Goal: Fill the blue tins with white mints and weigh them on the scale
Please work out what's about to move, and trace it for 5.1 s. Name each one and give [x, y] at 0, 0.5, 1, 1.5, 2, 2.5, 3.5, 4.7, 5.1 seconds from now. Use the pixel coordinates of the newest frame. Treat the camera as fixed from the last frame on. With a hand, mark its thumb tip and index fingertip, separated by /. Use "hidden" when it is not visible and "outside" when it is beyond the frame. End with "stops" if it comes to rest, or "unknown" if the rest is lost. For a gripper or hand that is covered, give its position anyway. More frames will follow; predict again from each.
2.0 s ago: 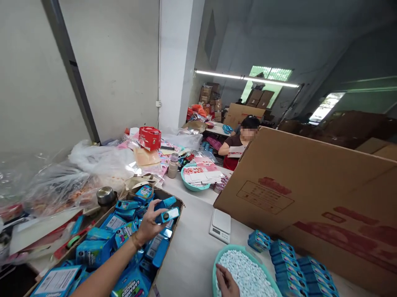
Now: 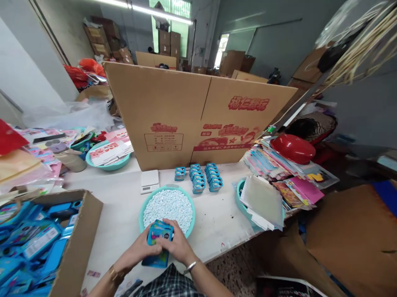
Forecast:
pair of blue mint tins: [159, 243] [156, 217] [163, 213] [158, 215] [160, 211] [161, 209] [154, 214] [159, 211] [160, 212]
left hand: [158, 247]/[163, 226] [149, 224]/[156, 212] [162, 220]/[163, 205] [160, 218]/[156, 205] [160, 219]/[157, 204] [160, 217]/[157, 201] [155, 221]/[162, 207] [161, 216]/[156, 203] [162, 218]/[157, 203]
right hand: [158, 243]/[162, 221] [175, 209]/[182, 202] [174, 198]/[173, 199] [166, 196]/[165, 198] [166, 196]/[165, 199] [166, 194]/[165, 197] [173, 205]/[175, 200] [165, 190]/[162, 198] [164, 193]/[159, 199]

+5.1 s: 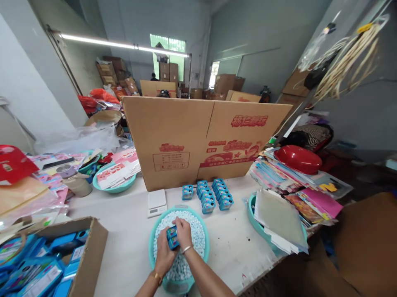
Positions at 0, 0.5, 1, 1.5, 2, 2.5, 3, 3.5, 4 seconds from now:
pair of blue mint tins: [173, 238] [171, 240] [177, 245] [171, 253] [162, 250] [171, 242] [166, 248] [168, 246] [166, 245]
left hand: [175, 244]/[169, 227] [177, 254]/[168, 230] [180, 262]/[175, 232] [174, 270]/[170, 238] [164, 263]/[160, 237] [171, 256]/[166, 231] [169, 264]/[164, 235] [173, 259]/[170, 232] [171, 259]/[167, 232]
right hand: [176, 215]/[172, 222] [192, 213]/[183, 218] [189, 216]/[180, 222] [187, 229]/[182, 227] [178, 227]/[178, 233] [184, 221]/[184, 223] [180, 229]/[181, 229] [174, 229]/[169, 229] [171, 235]/[170, 227]

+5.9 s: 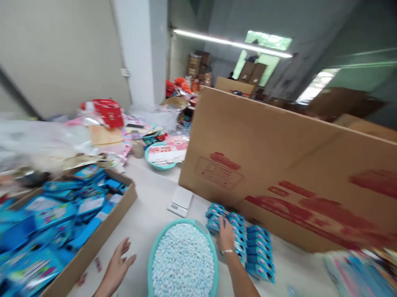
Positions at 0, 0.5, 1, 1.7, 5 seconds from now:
pair of blue mint tins: hidden [82, 176] [77, 175] [100, 222] [181, 254]
left hand: [136, 252]/[130, 240] [91, 189]/[93, 180] [88, 190]/[94, 187] outside [179, 263]/[183, 239]

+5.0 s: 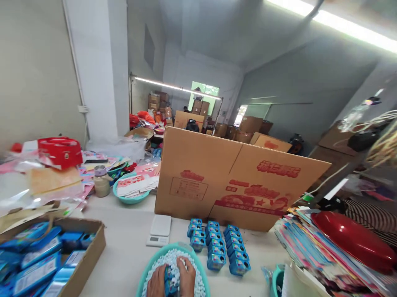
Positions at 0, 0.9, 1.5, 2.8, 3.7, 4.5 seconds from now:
pair of blue mint tins: [171, 282] [171, 278] [171, 284] [173, 285] [174, 273] [174, 276]
right hand: [179, 255]/[178, 258] [181, 256]/[178, 259] [182, 258]/[179, 260] [186, 254]/[184, 257] [187, 254]/[185, 259] [198, 253]/[189, 251]

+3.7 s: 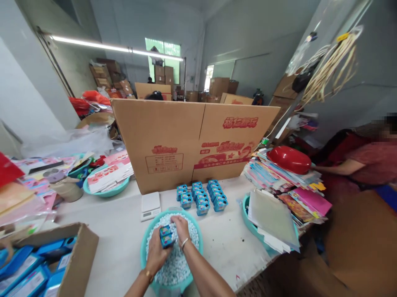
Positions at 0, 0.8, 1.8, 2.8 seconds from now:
pair of blue mint tins: [166, 236] [167, 241] [168, 261] hidden
left hand: [168, 246]/[164, 228] [169, 249]/[163, 229] [166, 262]/[164, 234] unknown
right hand: [173, 219]/[172, 223] [183, 214]/[176, 216] [189, 220]/[184, 218] [178, 217]/[179, 222]

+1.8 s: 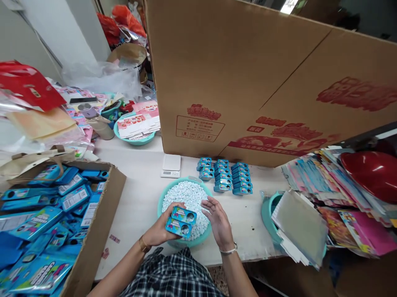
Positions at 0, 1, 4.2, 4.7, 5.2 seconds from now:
pair of blue mint tins: [181, 222] hidden [208, 183] stops
right hand: [215, 205]/[208, 197] [200, 192]/[198, 195] unknown

